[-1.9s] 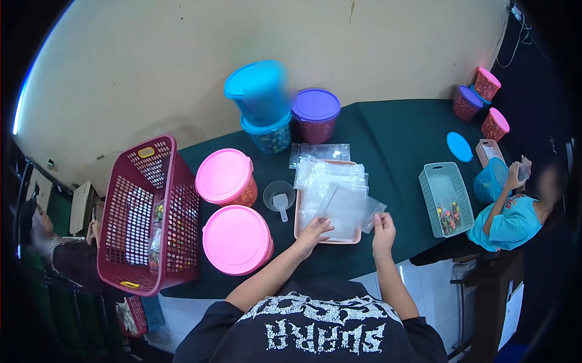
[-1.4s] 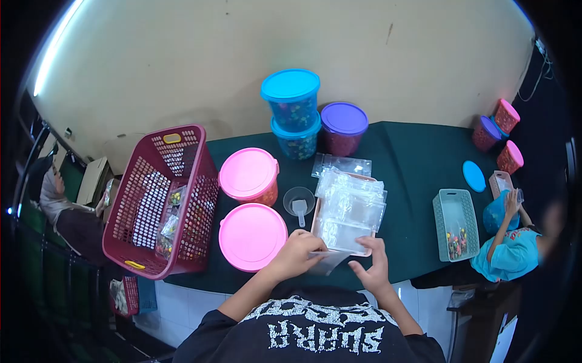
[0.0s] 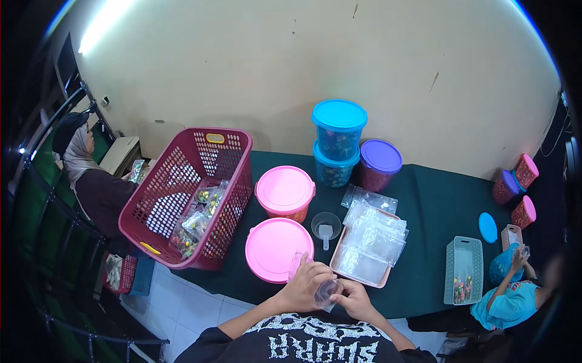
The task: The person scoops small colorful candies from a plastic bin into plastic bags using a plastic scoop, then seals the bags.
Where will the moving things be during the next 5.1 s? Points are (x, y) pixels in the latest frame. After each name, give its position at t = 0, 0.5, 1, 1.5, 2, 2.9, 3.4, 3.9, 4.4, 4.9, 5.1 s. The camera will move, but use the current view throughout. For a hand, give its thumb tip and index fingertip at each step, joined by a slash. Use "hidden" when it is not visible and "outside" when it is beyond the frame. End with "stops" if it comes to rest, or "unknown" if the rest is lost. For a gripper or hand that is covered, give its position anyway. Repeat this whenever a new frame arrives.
clear zip bag: (320, 289) (314, 288) (286, 278) (261, 276) (225, 259) (233, 257) (235, 256) (242, 256) (238, 256) (240, 258) (240, 260)
round pink lid: (279, 250) (279, 250) (279, 250) (279, 250) (279, 249) (286, 188) (291, 187) stops
translucent plastic scoop: (326, 234) (326, 234) (326, 234) (326, 234) (326, 234) (326, 234) (326, 234) (326, 233) (292, 237) (291, 260) (281, 263)
left hand: (332, 300)/(333, 276) (324, 300)/(329, 279) (313, 305)/(317, 275) (271, 286)/(266, 264) (236, 268)/(228, 245) (240, 266)/(238, 241) (242, 264)/(239, 240) (249, 265)/(245, 240) (244, 263)/(242, 239) (244, 266)/(245, 243) (245, 268)/(246, 244)
right hand: (329, 297)/(334, 300) (331, 291)/(341, 293) (305, 290)/(316, 281) (278, 282)/(277, 271) (271, 287)/(270, 281) (283, 213)/(280, 210) (329, 248)/(341, 247) (325, 245)/(335, 240) (306, 251)/(311, 247) (297, 260)/(298, 259) (291, 266)/(294, 266)

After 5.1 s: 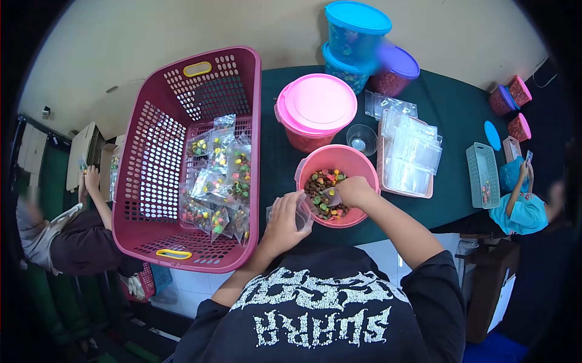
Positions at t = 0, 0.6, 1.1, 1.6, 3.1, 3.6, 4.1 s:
clear zip bag: (300, 214) (297, 210) (299, 211) (292, 212) (318, 225) (305, 208) (301, 212)
translucent plastic scoop: (331, 196) (334, 193) (344, 194) (335, 199) (328, 218) (332, 195) (328, 209)
left hand: (309, 221)/(301, 192) (304, 217)/(295, 188) (310, 218)/(300, 182) (315, 221)/(310, 184) (328, 237)/(329, 207) (311, 219)/(304, 194) (311, 221)/(301, 195)
right hand: (346, 197)/(346, 196) (351, 202)/(344, 190) (366, 202)/(363, 192) (363, 201)/(359, 190) (361, 219)/(361, 212) (343, 201)/(341, 195) (354, 201)/(353, 196)

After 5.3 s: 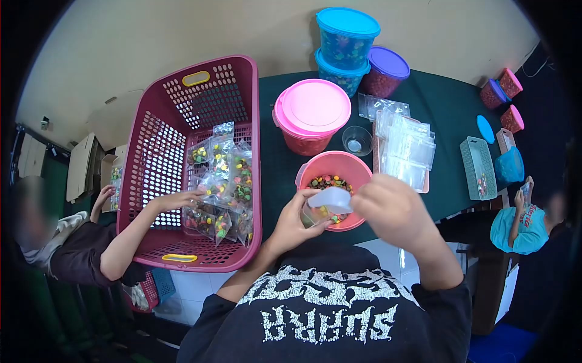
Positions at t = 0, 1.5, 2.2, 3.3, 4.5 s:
clear zip bag: (314, 213) (308, 212) (296, 215) (296, 207) (307, 215)
translucent plastic scoop: (333, 200) (349, 192) (350, 188) (341, 196) (357, 199)
left hand: (330, 225)/(322, 195) (315, 222)/(306, 194) (309, 219)/(304, 187) (309, 209)/(299, 188) (319, 222)/(307, 193)
right hand: (361, 211)/(357, 201) (378, 180)/(384, 179) (392, 197)/(394, 188) (364, 184)/(367, 180) (380, 203)/(390, 200)

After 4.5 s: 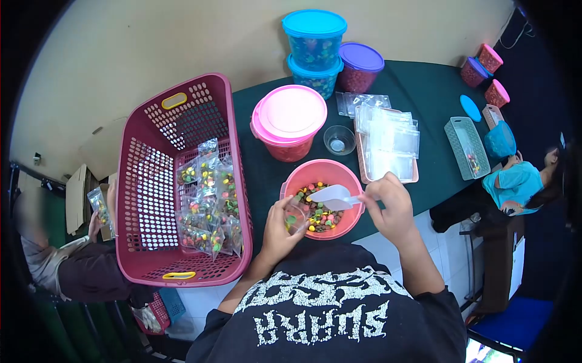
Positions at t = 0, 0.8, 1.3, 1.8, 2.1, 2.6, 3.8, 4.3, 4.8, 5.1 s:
clear zip bag: (294, 220) (292, 220) (287, 225) (300, 219) (308, 222) (298, 227) (347, 213) (379, 197) (406, 197) (421, 186)
round pink lid: (294, 113) (294, 113) (294, 113) (294, 113) (294, 113) (306, 117) (318, 190) stops
translucent plastic scoop: (336, 198) (331, 202) (351, 145) (344, 144) stops
left hand: (306, 225)/(290, 198) (305, 225)/(288, 201) (300, 228)/(280, 207) (315, 220)/(290, 204) (321, 222)/(296, 206) (311, 226)/(286, 210) (352, 230)/(350, 199) (380, 203)/(377, 200) (404, 201)/(400, 199) (422, 197)/(416, 197)
right hand: (360, 199)/(369, 194) (345, 200)/(349, 198) (370, 152)/(375, 153) (355, 153)/(359, 147) (341, 122)/(343, 125) (336, 118)/(337, 121) (363, 216)/(349, 186) (386, 202)/(387, 197) (409, 200)/(410, 197) (425, 189)/(428, 185)

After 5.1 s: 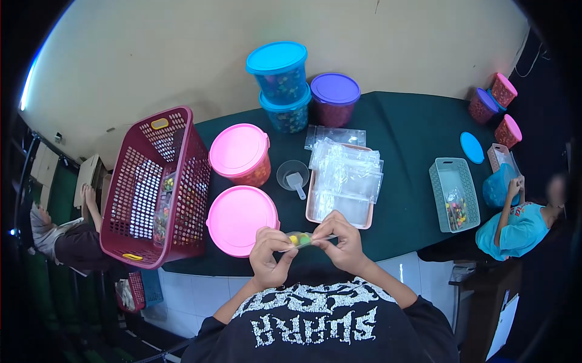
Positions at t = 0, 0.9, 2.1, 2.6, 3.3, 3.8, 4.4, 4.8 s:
clear zip bag: (303, 240) (296, 228) (286, 249) (308, 216) (176, 229) (132, 217) (144, 232) hidden
left hand: (299, 251)/(289, 249) (303, 245)/(295, 224) (269, 233)/(273, 233) (262, 229)/(274, 224) (169, 248)/(171, 232) (130, 235)/(127, 219) (132, 238)/(122, 222) (169, 249)/(163, 242)
right hand: (312, 243)/(317, 240) (300, 247)/(297, 232) (297, 241)/(301, 217) (315, 216)/(306, 217) (175, 252)/(178, 236) (141, 229)/(141, 218) (160, 241)/(160, 218) (363, 221)/(381, 218)

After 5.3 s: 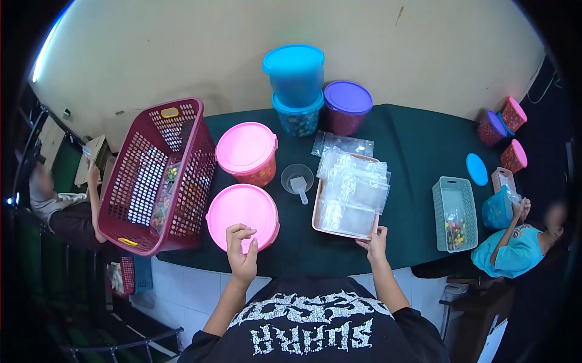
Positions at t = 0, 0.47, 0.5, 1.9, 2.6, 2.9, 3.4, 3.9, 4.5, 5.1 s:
round pink lid: (242, 218) (242, 218) (242, 218) (243, 219) (264, 215) stops
pink candy bucket: (247, 224) (247, 224) (247, 224) (248, 226) (267, 223) stops
pink tray of empty bags: (351, 194) (375, 202) (377, 203) (392, 202) (391, 202) (391, 202) (391, 202) (395, 203) (391, 202) (397, 203)
left hand: (254, 242)/(254, 234) (257, 235)/(256, 226) (257, 235)/(256, 226) (221, 228)/(205, 213) (237, 215)/(233, 201) (236, 214)/(234, 199) (283, 227)/(285, 218) (386, 232)/(385, 222) (390, 225)/(388, 217) (394, 221)/(388, 210)
right hand: (370, 236)/(375, 227) (399, 237)/(401, 232) (401, 236)/(404, 233) (391, 215)/(399, 210) (291, 226)/(302, 228) (291, 223)/(301, 225) (362, 241)/(361, 244) (418, 232)/(422, 227) (413, 227)/(417, 221) (426, 224)/(426, 221)

